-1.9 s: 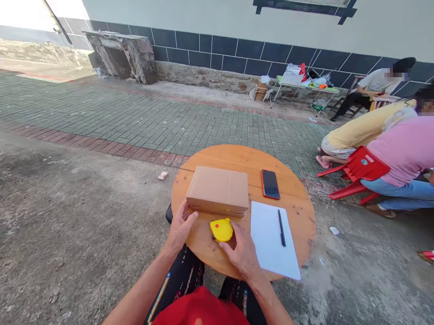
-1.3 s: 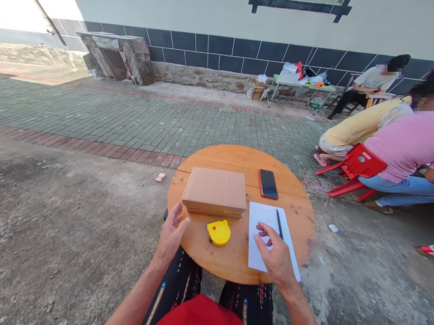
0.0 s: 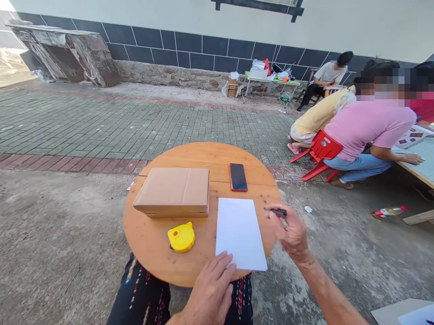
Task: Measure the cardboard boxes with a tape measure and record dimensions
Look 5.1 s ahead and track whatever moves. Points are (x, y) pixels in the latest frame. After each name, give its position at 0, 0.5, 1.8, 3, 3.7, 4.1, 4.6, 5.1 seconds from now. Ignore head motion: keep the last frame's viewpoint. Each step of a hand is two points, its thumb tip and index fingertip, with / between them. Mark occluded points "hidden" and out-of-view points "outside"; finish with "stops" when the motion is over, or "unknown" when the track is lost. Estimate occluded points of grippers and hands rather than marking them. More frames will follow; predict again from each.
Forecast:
black pen: (276, 212) (283, 208) (258, 206) stops
left hand: (225, 285)/(238, 268) (233, 264)/(241, 244) (244, 254)/(243, 238) stops
right hand: (272, 214)/(268, 209) (276, 208)/(273, 208) (247, 202)/(245, 206) stops

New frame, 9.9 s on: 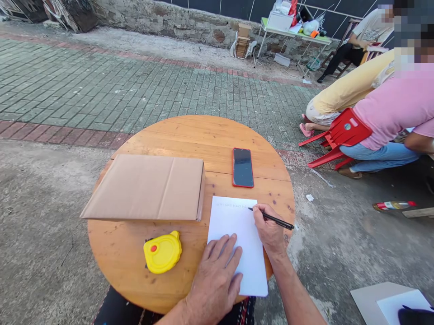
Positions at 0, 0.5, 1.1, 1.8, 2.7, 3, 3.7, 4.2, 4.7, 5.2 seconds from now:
brown cardboard box: (147, 188) (147, 188) (147, 188) (147, 188) (147, 188) (147, 188) (147, 188) (147, 188) (147, 188) (145, 196)
black pen: (271, 218) (274, 218) (274, 218) (278, 219) (275, 229) (267, 227) (261, 225) stops
right hand: (256, 207)/(254, 211) (258, 206)/(256, 210) (258, 206)/(255, 211) (262, 207)/(259, 211) (267, 218)/(264, 208) (266, 217)/(257, 207) (272, 217)/(258, 207) (274, 223)/(264, 211) (207, 256)/(212, 235) (187, 223)/(197, 201)

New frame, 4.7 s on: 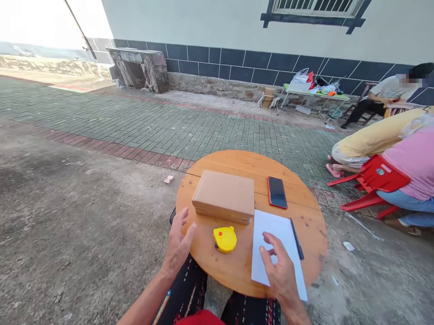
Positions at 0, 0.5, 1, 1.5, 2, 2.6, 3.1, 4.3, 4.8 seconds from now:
brown cardboard box: (224, 196) (224, 196) (225, 197) (227, 200) (229, 202) stops
yellow tape measure: (225, 238) (225, 238) (225, 238) (225, 238) (225, 238) (223, 243) (226, 270) (240, 307) (272, 258)
left hand: (193, 222)/(189, 210) (193, 206)/(197, 199) (194, 198)/(199, 193) (198, 215)/(201, 201) (202, 217)/(203, 205) (189, 255)/(192, 246) (210, 295)/(214, 256) (203, 290)/(197, 292) (188, 213)/(184, 224)
right hand: (261, 244)/(261, 233) (250, 215)/(250, 207) (251, 208)/(248, 201) (253, 223)/(252, 212) (256, 227)/(256, 218) (218, 254)/(229, 232) (223, 285)/(233, 252) (246, 323)/(235, 288) (273, 263)/(272, 244)

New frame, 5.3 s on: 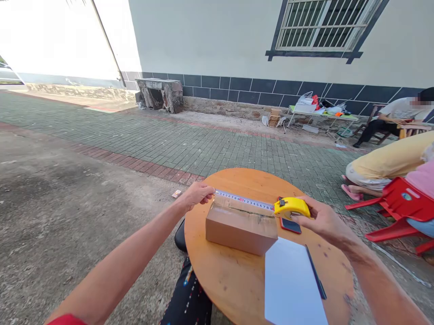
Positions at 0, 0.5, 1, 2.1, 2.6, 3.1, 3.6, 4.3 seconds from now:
left hand: (215, 190)/(210, 196) (216, 194)/(211, 199) (219, 195)/(212, 201) (220, 194)/(211, 201) (217, 196)/(214, 206) (217, 197)/(218, 196) stops

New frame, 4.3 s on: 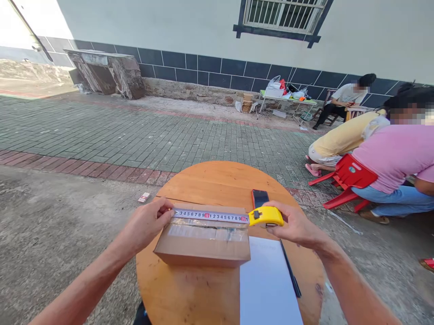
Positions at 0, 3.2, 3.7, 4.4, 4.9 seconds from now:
brown cardboard box: (204, 237) (204, 237) (204, 237) (204, 237) (196, 253)
yellow tape measure: (266, 217) (245, 307) (246, 305) outside outside
left hand: (175, 210)/(174, 212) (238, 211)/(236, 215) (237, 211)/(235, 214) (162, 309)/(166, 305) (164, 299)/(165, 306)

